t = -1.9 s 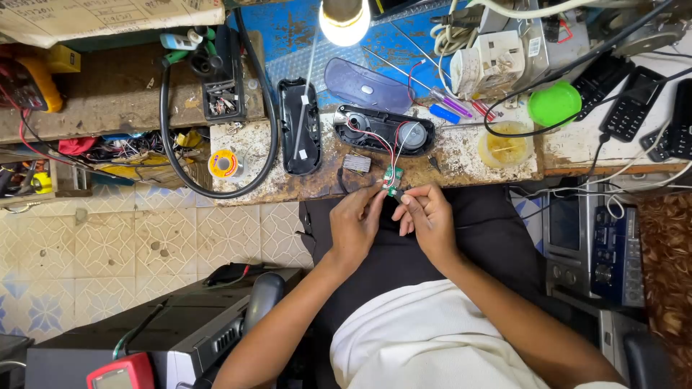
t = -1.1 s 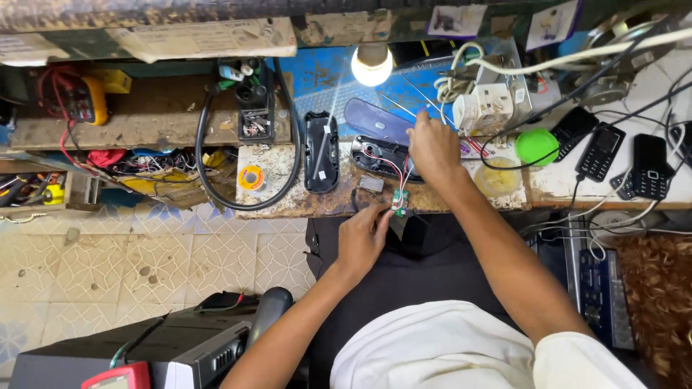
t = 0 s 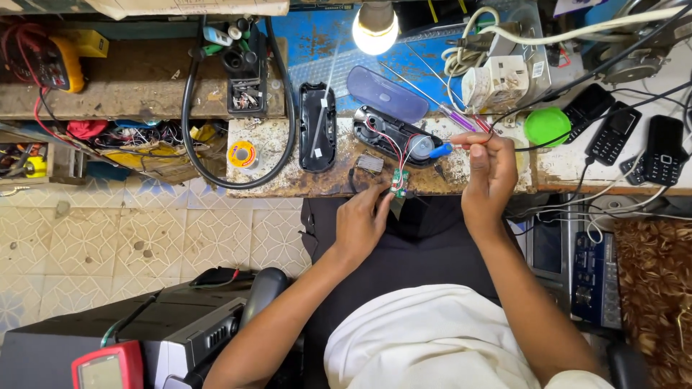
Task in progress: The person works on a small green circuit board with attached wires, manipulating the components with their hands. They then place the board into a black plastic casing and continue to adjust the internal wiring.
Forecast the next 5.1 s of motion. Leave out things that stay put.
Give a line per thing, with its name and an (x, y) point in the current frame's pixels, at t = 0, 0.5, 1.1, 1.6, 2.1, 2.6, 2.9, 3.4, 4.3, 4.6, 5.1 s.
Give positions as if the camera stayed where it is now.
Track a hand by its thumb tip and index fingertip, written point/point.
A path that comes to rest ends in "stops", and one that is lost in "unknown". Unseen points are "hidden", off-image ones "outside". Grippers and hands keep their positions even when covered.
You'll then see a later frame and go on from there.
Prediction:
right hand: (477, 144)/(465, 145) (458, 155)/(449, 157) (420, 177)/(417, 172) (414, 181)/(411, 177) (418, 179)/(412, 165) (411, 184)/(400, 176) (407, 183)/(398, 178) (403, 193)/(401, 190) stops

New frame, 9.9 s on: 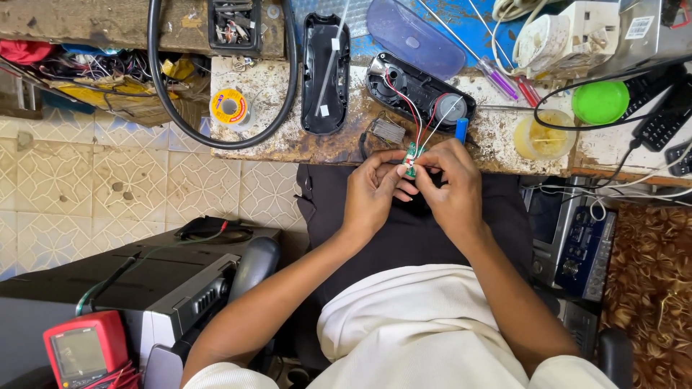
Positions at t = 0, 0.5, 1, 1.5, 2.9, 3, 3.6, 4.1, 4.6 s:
right hand: (418, 164)/(419, 163) (418, 168)/(418, 161) (415, 178)/(420, 166) (418, 178)/(422, 169) (419, 177)/(422, 167) (416, 177)/(419, 166) (430, 184)/(439, 152) (427, 160)/(414, 145) (428, 157)/(416, 153)

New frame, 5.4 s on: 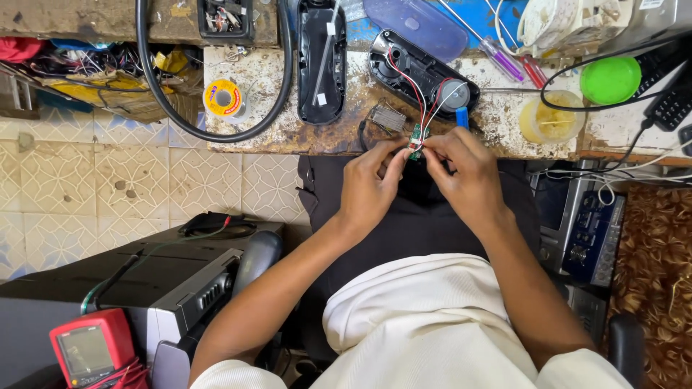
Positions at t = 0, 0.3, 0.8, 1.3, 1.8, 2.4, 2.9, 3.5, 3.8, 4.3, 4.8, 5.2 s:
right hand: (427, 149)/(423, 145) (429, 148)/(426, 145) (425, 148)/(423, 149) (424, 151)/(423, 151) (421, 150)/(421, 148) (423, 150)/(422, 146) (421, 149)/(417, 147) (418, 151)/(413, 150) (421, 155)/(408, 151) (423, 156)/(412, 140) (421, 154)/(423, 150) (423, 156)/(423, 152)

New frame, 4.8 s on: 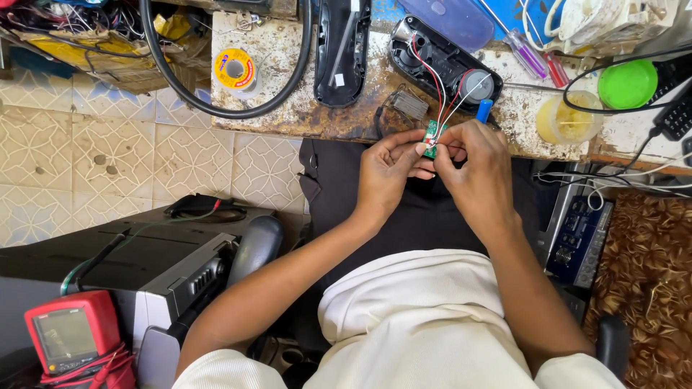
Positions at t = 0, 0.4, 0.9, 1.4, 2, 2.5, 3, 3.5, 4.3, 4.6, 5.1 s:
left hand: (422, 144)/(424, 129) (421, 145)/(424, 130) (422, 145)/(424, 130) (421, 144)/(423, 131) (419, 144)/(423, 131) (420, 145)/(423, 131) (417, 148)/(425, 138) (413, 143)/(412, 140) (414, 139)/(418, 136) (431, 144)/(423, 125) (428, 145)/(427, 126)
right hand: (441, 147)/(445, 143) (442, 149)/(444, 145) (443, 146)/(440, 142) (441, 143)/(441, 136) (446, 134)/(443, 134) (441, 148)/(441, 144) (431, 144)/(427, 141) (427, 146)/(431, 136) (432, 142)/(433, 136) (451, 137)/(451, 131) (455, 138)/(458, 141)

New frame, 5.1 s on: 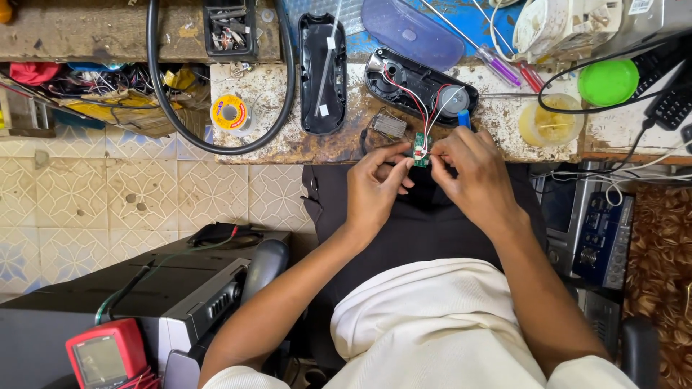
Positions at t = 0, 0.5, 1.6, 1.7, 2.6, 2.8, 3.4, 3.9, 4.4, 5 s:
right hand: (435, 153)/(437, 155) (435, 153)/(437, 158) (432, 155)/(438, 159) (431, 154)/(438, 160) (427, 154)/(435, 156) (425, 154)/(434, 156) (423, 154)/(423, 148) (415, 157)/(427, 156) (415, 160)/(430, 154) (445, 201)/(452, 185)

